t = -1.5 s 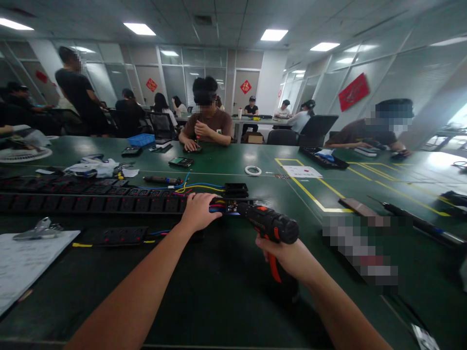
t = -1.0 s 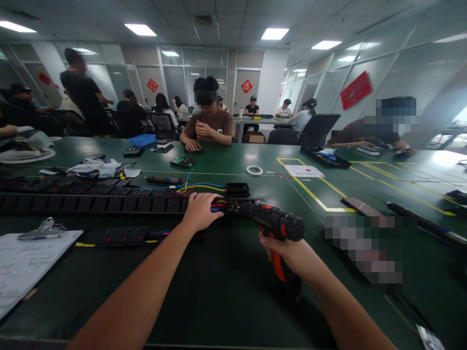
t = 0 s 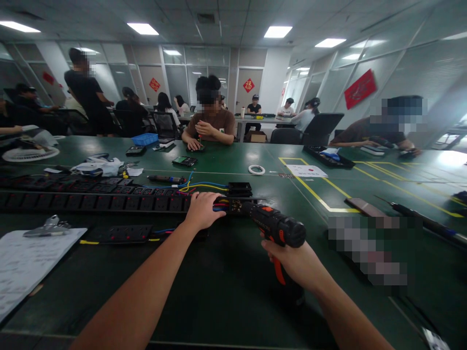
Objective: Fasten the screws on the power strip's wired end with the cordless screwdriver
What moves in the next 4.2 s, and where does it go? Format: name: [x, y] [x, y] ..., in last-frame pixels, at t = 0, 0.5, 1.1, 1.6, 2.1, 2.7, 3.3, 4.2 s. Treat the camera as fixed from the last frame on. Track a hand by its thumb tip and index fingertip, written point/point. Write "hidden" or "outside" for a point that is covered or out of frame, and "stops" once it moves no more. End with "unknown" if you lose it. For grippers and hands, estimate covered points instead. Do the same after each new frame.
right hand: [264, 243]/[262, 240] [259, 242]/[260, 242] [261, 240]/[265, 244] [261, 240]/[265, 244] [253, 242]/[260, 245] [259, 246]/[262, 245] stops

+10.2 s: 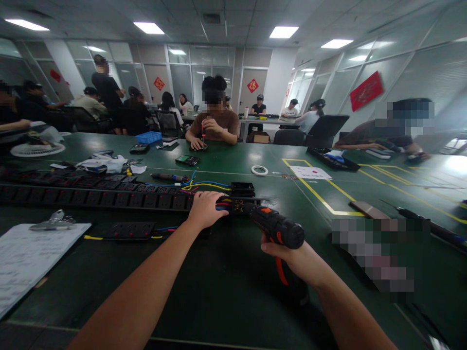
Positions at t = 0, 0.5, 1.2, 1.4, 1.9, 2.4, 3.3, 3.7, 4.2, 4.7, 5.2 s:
right hand: [263, 246]/[264, 243] [263, 246]/[266, 244] [261, 246]/[262, 242] [262, 246]/[261, 237] [260, 242]/[260, 242] [258, 241]/[267, 252] [259, 240]/[263, 247] [258, 241]/[263, 249] [259, 240]/[263, 249] [258, 240]/[266, 255] [258, 241]/[263, 252]

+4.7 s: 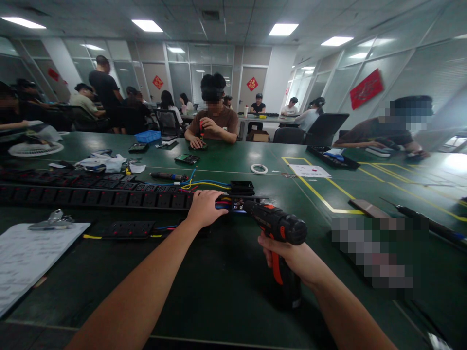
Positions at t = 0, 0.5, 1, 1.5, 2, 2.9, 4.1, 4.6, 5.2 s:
right hand: [257, 238]/[266, 253] [258, 239]/[263, 250] [258, 239]/[262, 247] [258, 240]/[264, 249] [258, 239]/[266, 251] [261, 241]/[262, 241] [266, 245]/[265, 241] stops

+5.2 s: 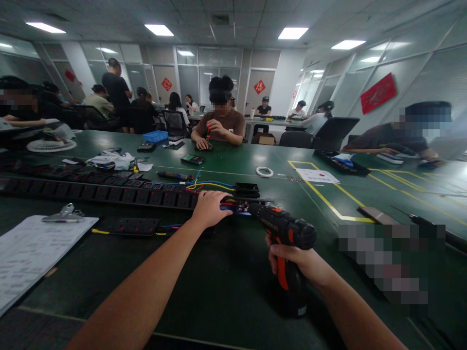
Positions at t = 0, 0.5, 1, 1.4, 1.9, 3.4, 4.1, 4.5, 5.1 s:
right hand: [271, 247]/[270, 246] [272, 248]/[268, 245] [272, 248]/[269, 245] [272, 247]/[270, 244] [272, 248]/[271, 245] [271, 247]/[269, 245] [272, 247]/[270, 245] [272, 246]/[270, 245] [274, 243]/[260, 234]

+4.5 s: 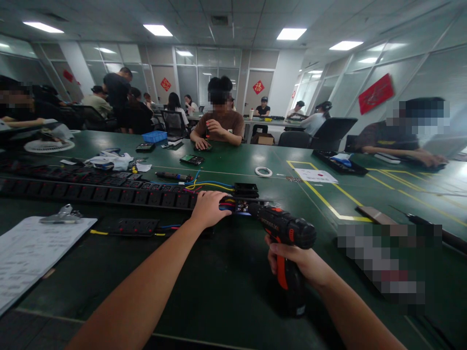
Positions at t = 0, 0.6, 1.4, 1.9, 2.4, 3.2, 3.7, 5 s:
right hand: [271, 246]/[269, 245] [273, 242]/[259, 234] [270, 248]/[269, 246] [271, 248]/[269, 246] [269, 248]/[264, 243] [269, 248]/[269, 245] stops

